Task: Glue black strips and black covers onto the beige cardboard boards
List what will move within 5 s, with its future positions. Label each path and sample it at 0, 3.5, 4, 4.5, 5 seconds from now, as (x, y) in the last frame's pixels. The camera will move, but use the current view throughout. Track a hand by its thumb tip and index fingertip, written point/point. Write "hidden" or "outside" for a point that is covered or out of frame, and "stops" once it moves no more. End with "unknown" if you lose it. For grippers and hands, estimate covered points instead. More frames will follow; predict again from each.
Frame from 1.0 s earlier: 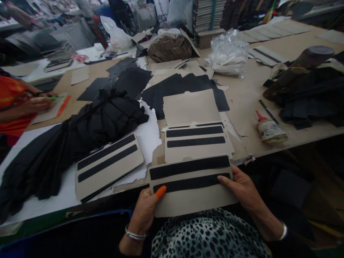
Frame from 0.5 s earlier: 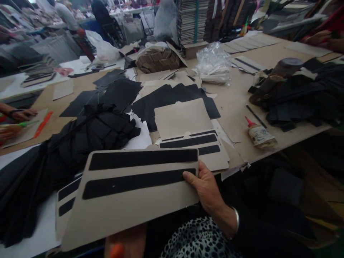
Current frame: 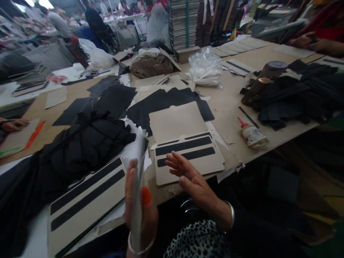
beige board with two black strips: hidden hidden (27, 249) (91, 208) (131, 182)
beige striped board with black back: (187, 156) (191, 155) (189, 156) (189, 156) (196, 156)
right hand: (180, 178)/(174, 154) (181, 170)/(173, 164) (166, 172)/(161, 172) (165, 180)/(161, 175) (175, 197)/(174, 174)

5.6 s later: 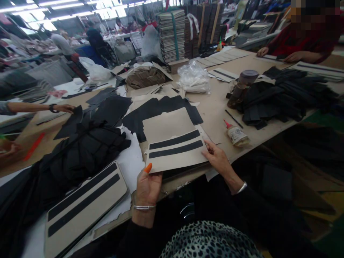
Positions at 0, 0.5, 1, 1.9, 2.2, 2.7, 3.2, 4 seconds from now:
beige board with two black strips: (177, 151) (177, 153) (178, 154) (187, 156) stops
beige board with two black strips: (85, 206) (85, 206) (85, 206) (85, 206) (85, 206) (85, 206) (91, 209) (78, 215)
left hand: (152, 164)/(150, 155) (152, 169)/(148, 159) (153, 172)/(152, 162) (151, 184)/(148, 171) (123, 218)/(123, 207) outside/(35, 255) outside/(48, 248) outside

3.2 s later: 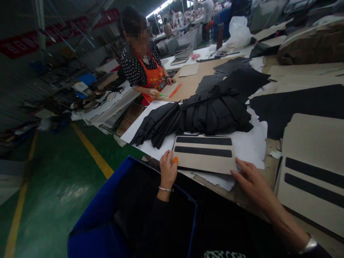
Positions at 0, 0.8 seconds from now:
right hand: (233, 170)/(233, 158) (232, 163)/(233, 159)

